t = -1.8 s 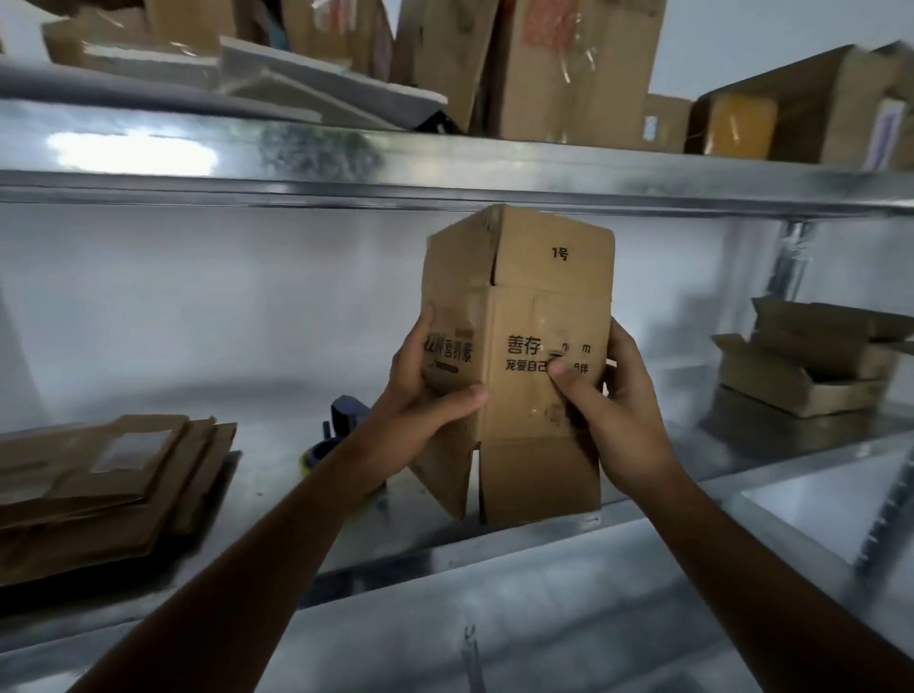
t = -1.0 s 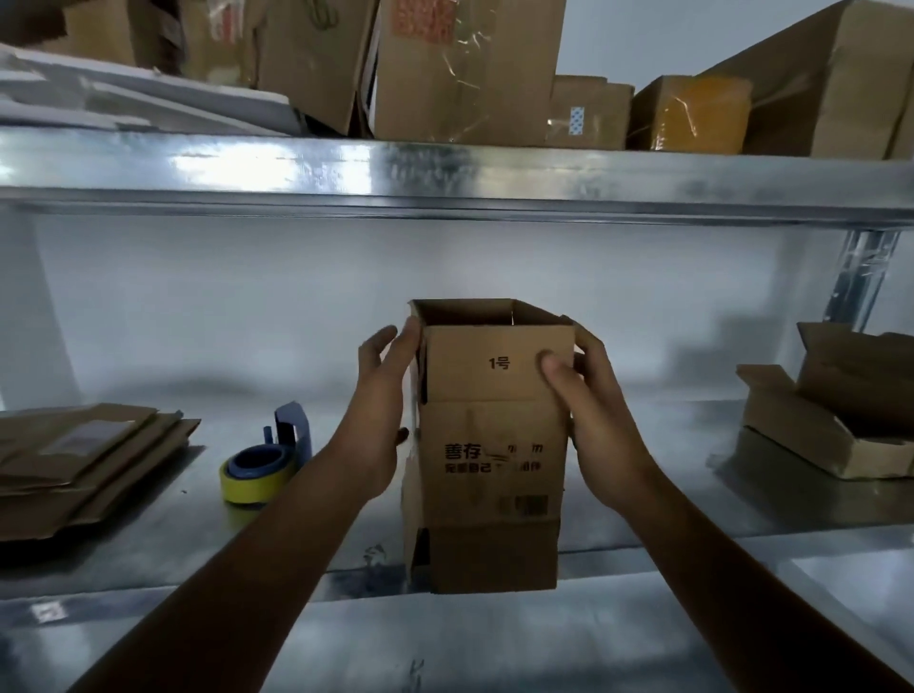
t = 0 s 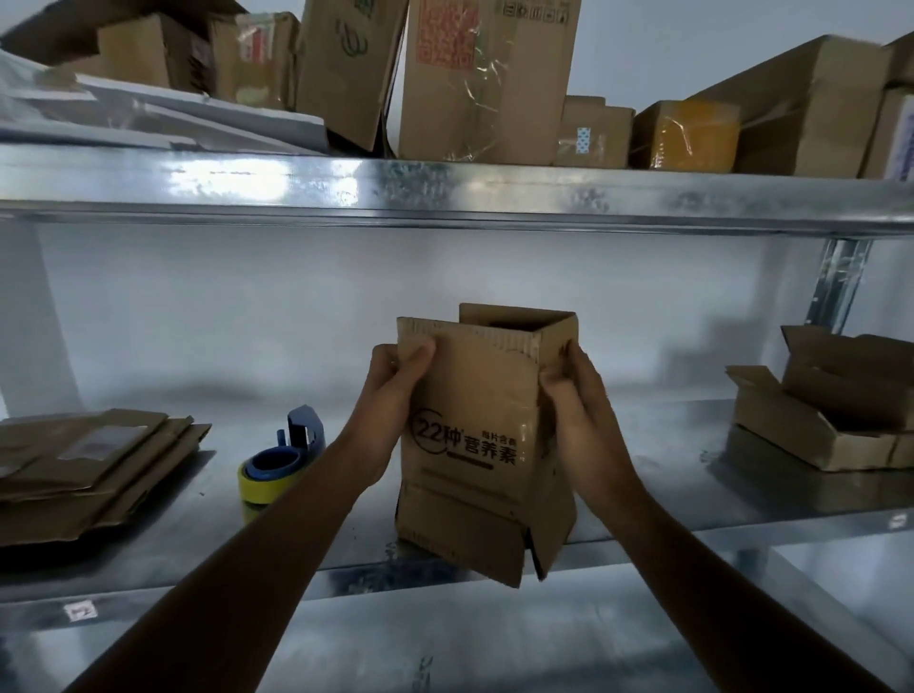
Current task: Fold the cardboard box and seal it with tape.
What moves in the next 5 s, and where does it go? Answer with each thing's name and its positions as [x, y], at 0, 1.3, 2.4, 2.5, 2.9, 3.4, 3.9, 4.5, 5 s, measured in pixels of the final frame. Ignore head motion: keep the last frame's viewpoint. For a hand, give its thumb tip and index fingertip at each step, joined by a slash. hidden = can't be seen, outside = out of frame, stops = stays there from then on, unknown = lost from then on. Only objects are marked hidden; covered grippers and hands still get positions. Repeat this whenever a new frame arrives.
small brown printed cardboard box: [486, 436] [470, 399] [477, 411] [476, 412] [469, 416] [456, 419] [484, 431] [442, 451] [441, 451]
left hand: [427, 341]/[421, 351] [427, 396]/[386, 316] [426, 420]/[428, 360] [424, 410]/[426, 361] [430, 376]/[425, 342] [421, 360]/[423, 333] [460, 374]/[456, 350] [406, 394]/[404, 381] [406, 393]/[407, 385]
right hand: [548, 365]/[531, 353] [508, 410]/[541, 323] [547, 374]/[515, 357] [532, 388]/[516, 355] [498, 384]/[500, 340] [490, 358]/[481, 334] [518, 378]/[509, 355] [465, 394]/[461, 383] [432, 398]/[435, 384]

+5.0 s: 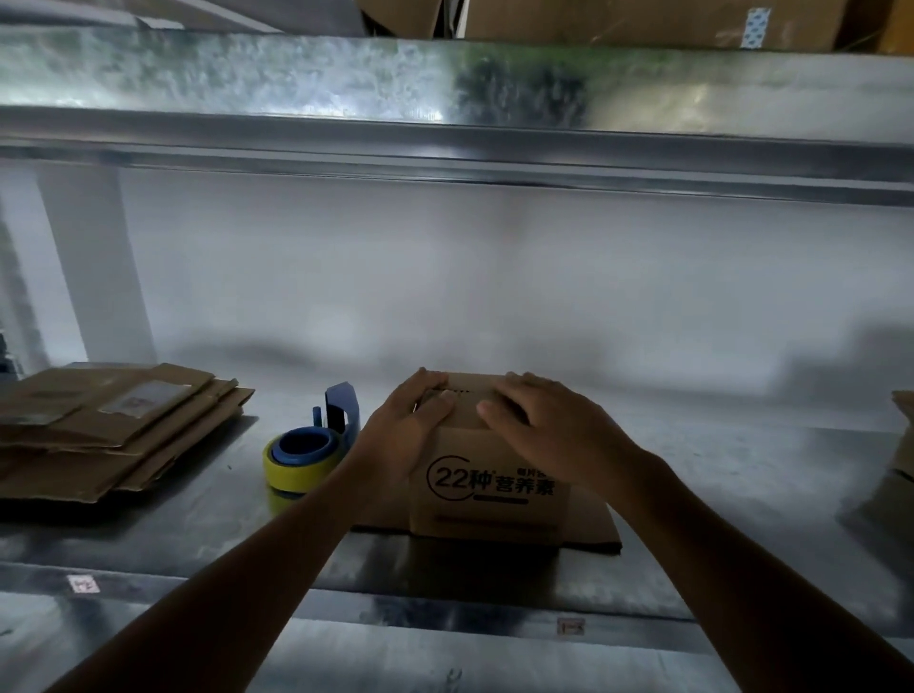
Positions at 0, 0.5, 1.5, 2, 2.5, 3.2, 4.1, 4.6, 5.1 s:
small brown printed cardboard box: [488, 462] [470, 459] stops
blue tape dispenser with yellow tape roll: [311, 446] [311, 446] [314, 452] [316, 412] [382, 360] [418, 370] [414, 370] [422, 365] [343, 347]
left hand: [452, 387]/[456, 375] [387, 374]/[403, 377] [341, 432]/[325, 408] [335, 412]/[313, 355] [374, 388]/[398, 310] [405, 392]/[450, 325] [391, 389]/[432, 321] [424, 387]/[449, 316] [346, 359]/[374, 300]
right hand: [482, 399]/[490, 379] [449, 396]/[457, 371] [447, 395]/[454, 367] [447, 396]/[454, 367] [466, 390]/[451, 355] [492, 364]/[483, 354] [493, 362]/[486, 360] [503, 360]/[494, 368] [516, 353]/[515, 365]

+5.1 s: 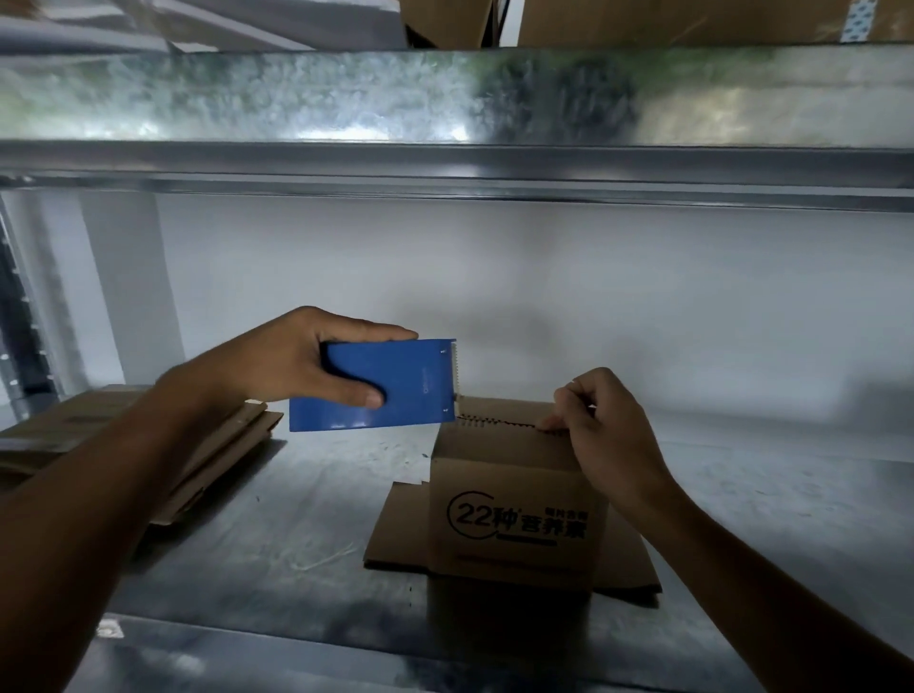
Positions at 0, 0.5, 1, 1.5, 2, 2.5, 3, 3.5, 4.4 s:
blue tape dispenser with yellow tape roll: [377, 384] [402, 375] [424, 374] [442, 392] [429, 396] stops
left hand: [381, 398]/[409, 331] [410, 355]/[434, 326] [440, 371]/[461, 323] [448, 404]/[468, 341] [427, 410]/[454, 340] [431, 409]/[461, 342] [433, 411]/[462, 343] [441, 408]/[463, 349] [443, 409]/[468, 347]
right hand: [562, 386]/[561, 399] [583, 388]/[584, 408] [590, 397]/[592, 411] [613, 410]/[617, 422] [601, 403]/[612, 416] [595, 422]/[604, 439] [601, 426]/[605, 432] [591, 435]/[591, 447] [484, 460]/[510, 394]

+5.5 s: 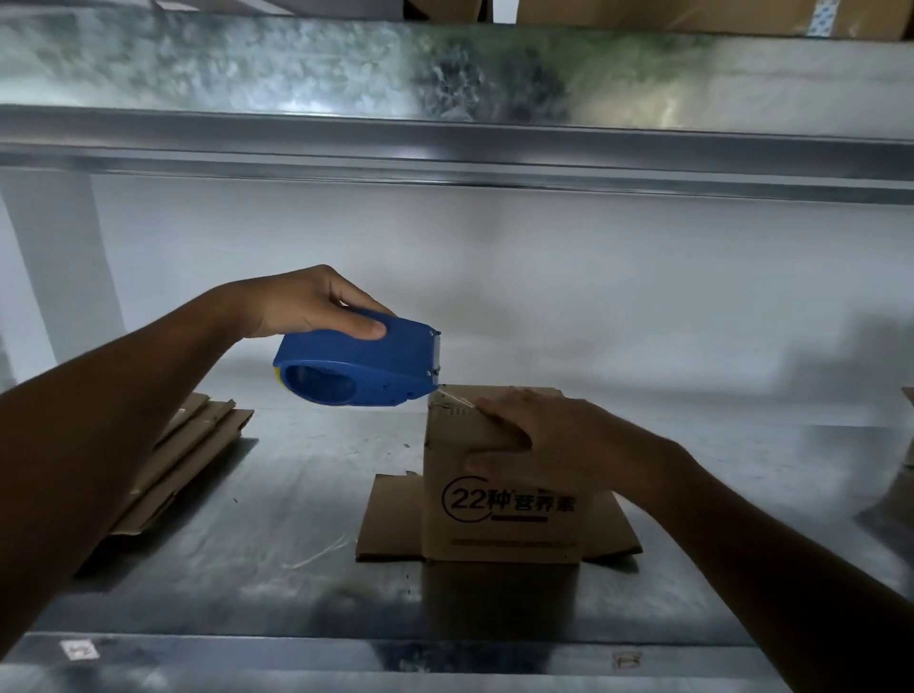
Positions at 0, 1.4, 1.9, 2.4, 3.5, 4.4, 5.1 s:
small brown printed cardboard box: [503, 483] [478, 481] [480, 481] [479, 479] [487, 487] [539, 458] [539, 458]
blue tape dispenser with yellow tape roll: [357, 361] [333, 414] [304, 422] [309, 404] [350, 420] [445, 399] [472, 367]
left hand: [379, 329]/[400, 326] [364, 382]/[379, 383] [338, 393]/[350, 388] [322, 386]/[335, 363] [352, 405]/[363, 361] [444, 383]/[460, 325] [462, 376]/[465, 324]
right hand: [468, 455]/[472, 413] [404, 470]/[444, 401] [410, 474]/[419, 389] [414, 475]/[414, 423] [506, 460]/[465, 413] [527, 382]/[518, 377] [568, 337]/[554, 325]

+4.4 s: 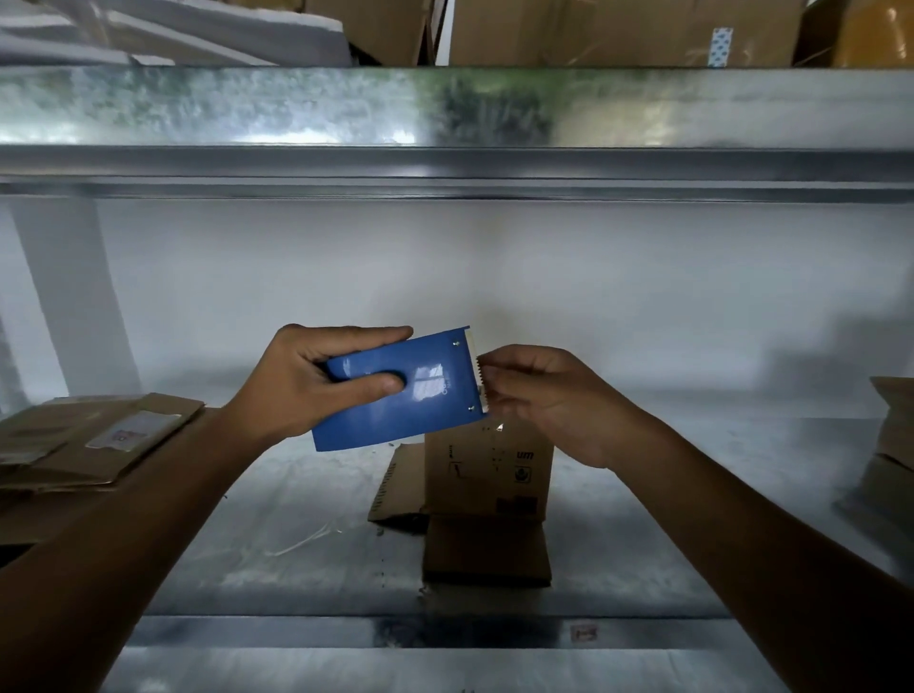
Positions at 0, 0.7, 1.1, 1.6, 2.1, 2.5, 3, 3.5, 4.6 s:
blue tape dispenser with yellow tape roll: [401, 389] [437, 364] [453, 370] [451, 362] [387, 374] [359, 363] [369, 375] [379, 385] [373, 397]
left hand: [402, 375]/[412, 322] [426, 372]/[430, 324] [436, 368]/[444, 317] [438, 352]/[448, 310] [388, 358]/[398, 324] [368, 322]/[389, 314] [391, 329]/[402, 335] [404, 336]/[409, 351] [403, 346]/[407, 359]
right hand: [487, 375]/[476, 371] [526, 334]/[513, 323] [510, 344]/[498, 323] [523, 339]/[517, 341] [568, 344]/[563, 350] [566, 373]/[569, 383] [559, 391]/[557, 396] [564, 411]/[564, 414] [525, 383]/[516, 351]

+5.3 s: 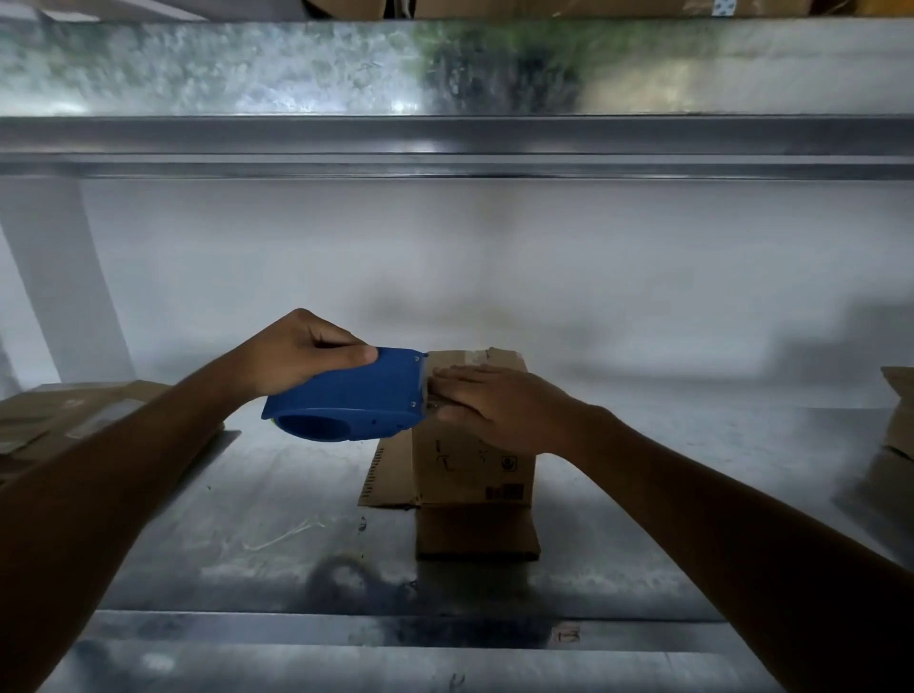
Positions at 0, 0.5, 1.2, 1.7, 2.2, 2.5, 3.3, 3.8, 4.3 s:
small brown printed cardboard box: [474, 440] [469, 442] [466, 441] [463, 442] [462, 445] [462, 446] [469, 444] [485, 449] [500, 441]
blue tape dispenser with yellow tape roll: [348, 393] [303, 383] [326, 393] [326, 386] [295, 390] [295, 403] [279, 415] [291, 385] [314, 387]
left hand: [378, 345]/[384, 357] [331, 345]/[345, 347] [356, 369]/[358, 363] [362, 362]/[354, 351] [331, 360]/[313, 354] [327, 367]/[305, 367] [308, 380]/[287, 383] [318, 347]/[299, 350] [334, 351]/[319, 351]
right hand: [442, 404]/[428, 382] [440, 400]/[415, 377] [419, 397]/[414, 383] [415, 402]/[426, 395] [410, 390]/[413, 388] [405, 398]/[397, 383] [407, 400]/[418, 362] [475, 393]/[468, 379] [512, 415]/[480, 394]

